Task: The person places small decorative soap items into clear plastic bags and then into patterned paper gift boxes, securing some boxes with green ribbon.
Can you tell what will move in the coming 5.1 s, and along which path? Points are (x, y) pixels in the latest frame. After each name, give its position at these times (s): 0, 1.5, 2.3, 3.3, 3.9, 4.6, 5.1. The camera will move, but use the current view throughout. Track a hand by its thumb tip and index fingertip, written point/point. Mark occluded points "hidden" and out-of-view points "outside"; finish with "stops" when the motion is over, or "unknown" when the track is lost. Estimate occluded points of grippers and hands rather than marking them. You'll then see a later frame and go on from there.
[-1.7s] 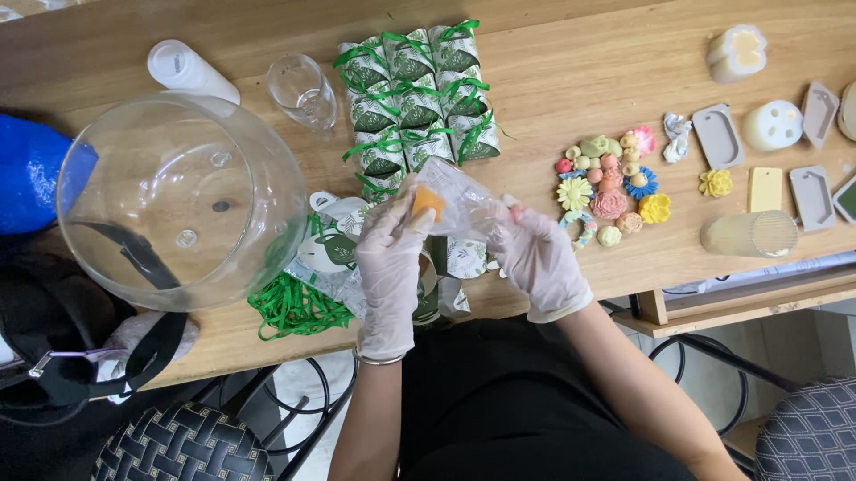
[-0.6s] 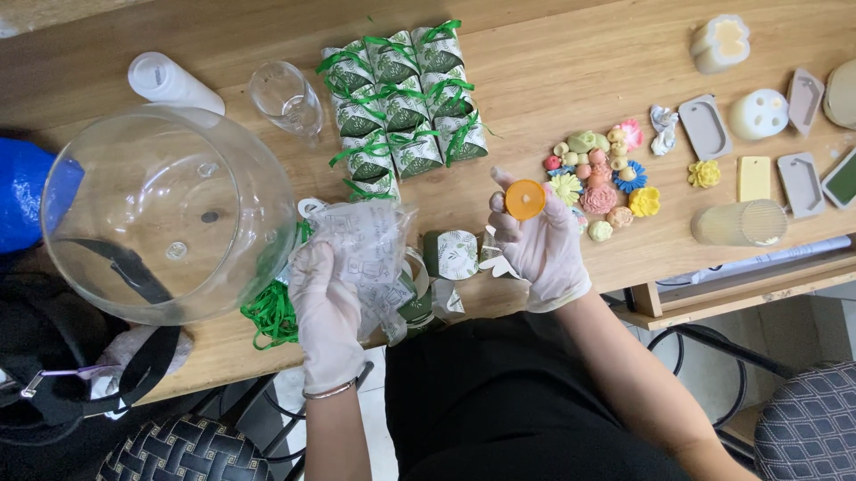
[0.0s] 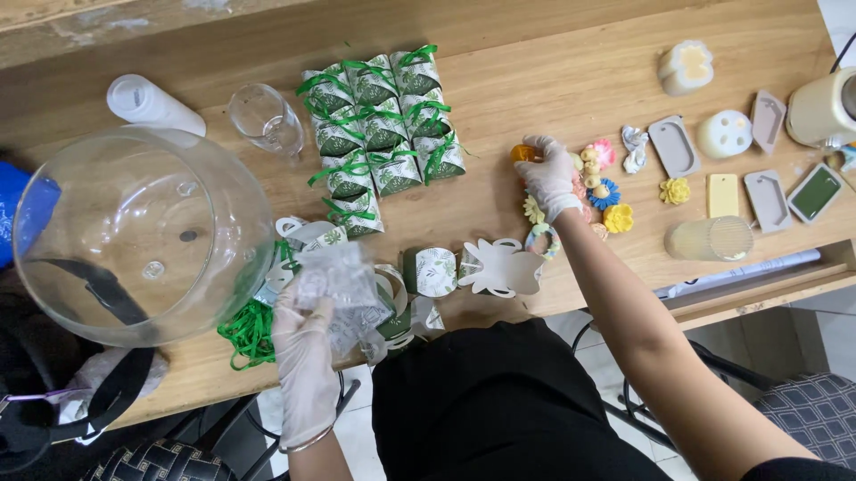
clear plastic bag: (337, 278) hidden (355, 278) stops
green patterned gift box: (354, 214) (445, 278) (464, 316) (420, 347) (383, 363) (429, 258) (451, 239)
green ribbon: (349, 212) (424, 229) (502, 238) (437, 302) (439, 258) (451, 209) (451, 209)
left hand: (321, 295)/(304, 273) (442, 254)/(430, 234) (476, 333)/(450, 251) (403, 330)/(403, 249) (369, 358)/(373, 268) (465, 305)/(421, 214) (457, 254)/(438, 200)
right hand: (518, 161)/(527, 139) (442, 243)/(427, 232) (539, 171)/(530, 175) (446, 309)/(444, 300) (480, 202)/(484, 197) (455, 231)/(442, 240) (481, 226)/(481, 231)

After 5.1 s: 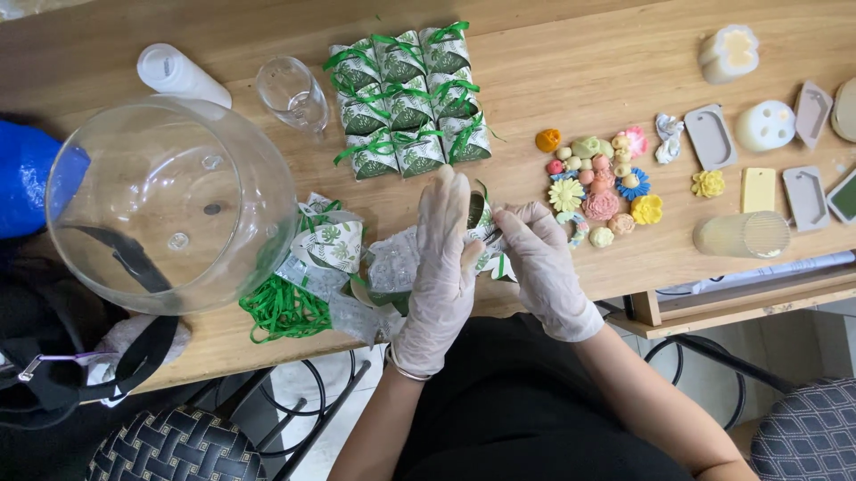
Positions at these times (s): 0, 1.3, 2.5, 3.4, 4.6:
green patterned gift box: (476, 227) (447, 225) (458, 261) (395, 193) (395, 193)
cream round soap: hidden hidden (474, 254) (466, 230) (502, 247)
clear plastic bag: hidden hidden (475, 251) (465, 227) (525, 247)
left hand: (482, 243)/(467, 186) (447, 260)/(401, 197) (439, 266)/(442, 264) (480, 264)/(446, 212) (515, 260)/(506, 238)
right hand: (507, 215)/(506, 220) (479, 247)/(483, 209) (477, 268)/(490, 216) (490, 249)/(474, 207) (586, 240)/(563, 221)

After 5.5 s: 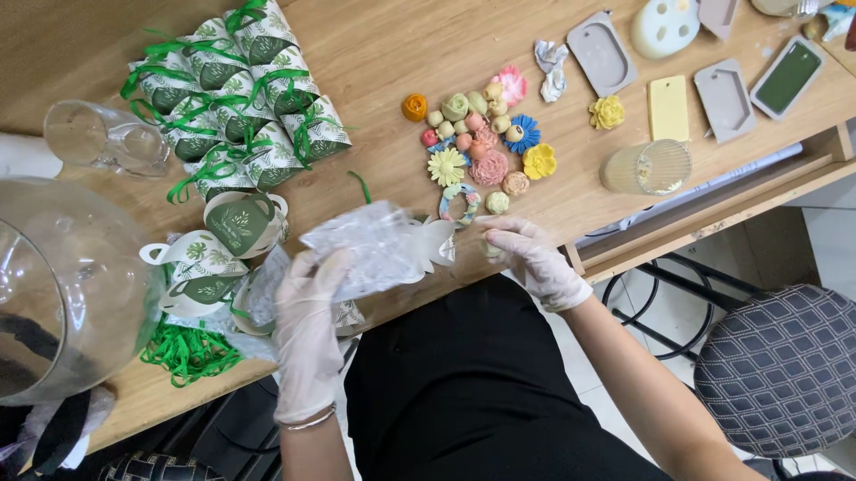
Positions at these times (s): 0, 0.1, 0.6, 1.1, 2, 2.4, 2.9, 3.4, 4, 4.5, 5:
cream round soap: (492, 246) (521, 229) stops
clear plastic bag: (364, 249) (329, 242) (251, 282) (160, 291) (53, 360) stops
green patterned gift box: (316, 131) (316, 131) (316, 131) (316, 131) (313, 256) (309, 277) (284, 281) (296, 291) (337, 344) (196, 357) (289, 277)
green ribbon: (308, 131) (308, 131) (308, 131) (308, 131) (323, 233) (339, 270) (390, 214) (339, 269) (381, 252) (274, 277) (266, 295)
left hand: (350, 260)/(345, 247) (315, 264)/(311, 255) (245, 307)/(173, 264) (236, 325)/(202, 293) (270, 336)/(182, 257) (272, 337)/(212, 269) (254, 343)/(214, 279) (243, 340)/(216, 291) (308, 412)/(273, 323) (155, 432)/(118, 373) (209, 368)/(135, 342)
right hand: (498, 233)/(477, 228) (503, 236)/(504, 215) (504, 231)/(535, 191) (417, 201)/(419, 186) (308, 278)/(311, 261) (299, 264)/(286, 243) (429, 152)/(420, 159) (292, 322)/(280, 313) (322, 244)/(323, 243) (189, 312)/(184, 292) (256, 284)/(249, 281)

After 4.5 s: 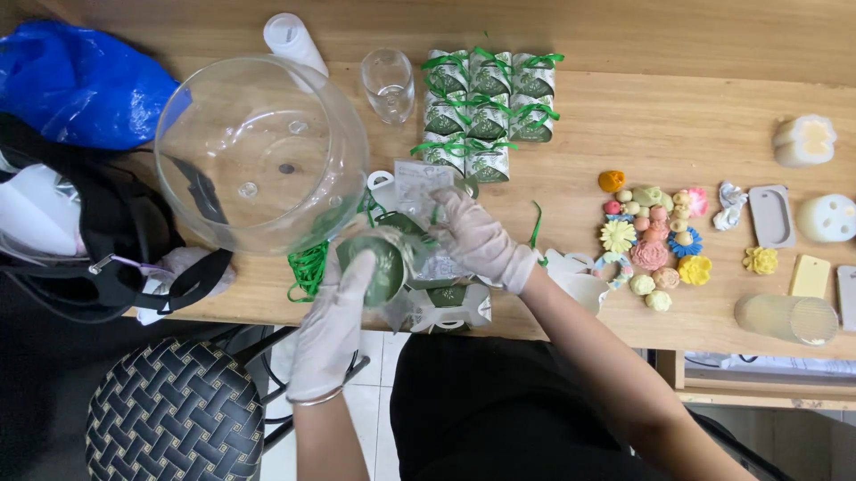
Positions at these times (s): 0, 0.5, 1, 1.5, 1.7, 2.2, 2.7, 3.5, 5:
green patterned gift box: (379, 265) (478, 237) (488, 239) (494, 231) (508, 245) (517, 255) (542, 230) (467, 223) (429, 258)
green ribbon: (428, 240) (407, 253) (407, 253) (407, 253) (407, 253) (407, 253) (407, 253) hidden hidden
blue and white star soap: hidden hidden hidden hidden hidden hidden hidden (575, 213) (527, 201)
clear plastic bag: hidden hidden hidden hidden hidden hidden hidden (561, 223) (521, 215)
left hand: (404, 290)/(374, 236) (485, 259)/(462, 209) (503, 275)/(483, 234) (495, 244)/(469, 207) (491, 236)/(480, 194) (542, 303)/(495, 229) (540, 228)/(518, 184) (460, 227)/(457, 218) (514, 206)/(508, 196)
right hand: (433, 220)/(434, 204) (527, 218)/(497, 218) (534, 237)/(520, 236) (531, 244)/(522, 249) (550, 253)/(543, 230) (537, 257)/(557, 223) (604, 229)/(613, 207) (588, 218)/(585, 210) (585, 232)/(581, 229)

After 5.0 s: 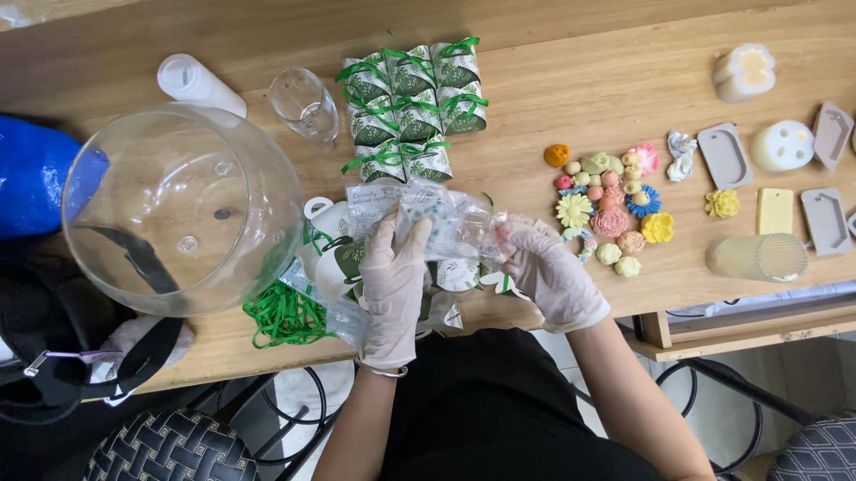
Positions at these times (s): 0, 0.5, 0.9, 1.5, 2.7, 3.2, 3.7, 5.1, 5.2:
blue and white star soap: (431, 220) (476, 241) (591, 211) (621, 224) (628, 233) stops
clear plastic bag: (448, 223) (479, 248) (353, 224) (351, 233) (353, 246) stops
green patterned gift box: (427, 160) (427, 160) (427, 160) (427, 160) (514, 220) (501, 220) (489, 217) stops
green ribbon: (424, 148) (424, 148) (424, 148) (424, 148) (509, 195) (504, 179) (485, 187) (488, 192) (491, 193)
left hand: (427, 223)/(422, 212) (449, 251)/(438, 236) (332, 243)/(285, 216) (416, 252)/(395, 206) (488, 229)/(483, 160) (494, 221)/(490, 211) (486, 209)/(483, 206) stops
right hand: (508, 232)/(505, 229) (495, 252)/(482, 238) (611, 220)/(606, 219) (625, 228)/(648, 230) (517, 180)/(511, 181) (552, 180)/(583, 147) (497, 219)/(502, 214) stops

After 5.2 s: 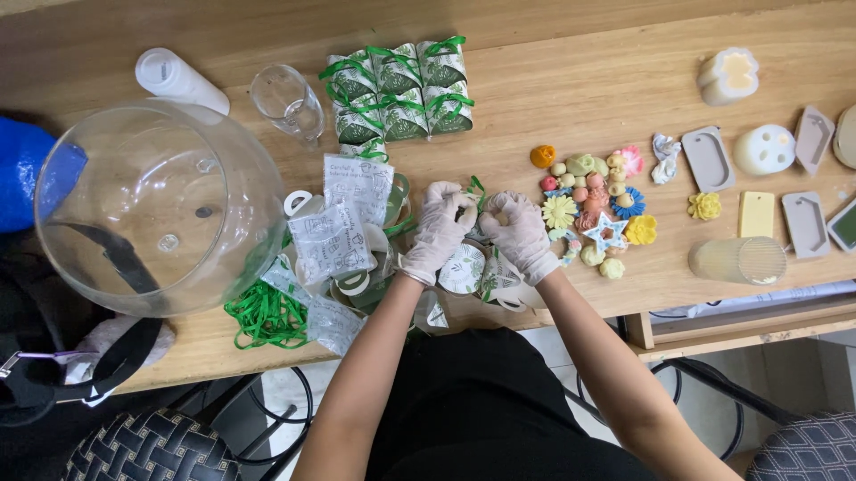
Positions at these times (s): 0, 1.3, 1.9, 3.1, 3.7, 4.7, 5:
green patterned gift box: (475, 219) (476, 216) (475, 205) (473, 204) (478, 217) (458, 210) (475, 203)
green ribbon: (477, 191) (474, 197) (475, 193) (411, 221) (319, 254) stops
left hand: (474, 211)/(468, 204) (475, 214)/(467, 208) (465, 201)/(454, 196) (401, 220)/(366, 176) (478, 215)/(477, 205) (456, 224)/(445, 200) (484, 236)/(446, 189)
right hand: (484, 219)/(487, 213) (484, 213)/(490, 208) (503, 190)/(500, 192) (495, 190)/(482, 179) (494, 198)/(502, 202) (462, 217)/(470, 208) (520, 183)/(516, 176)

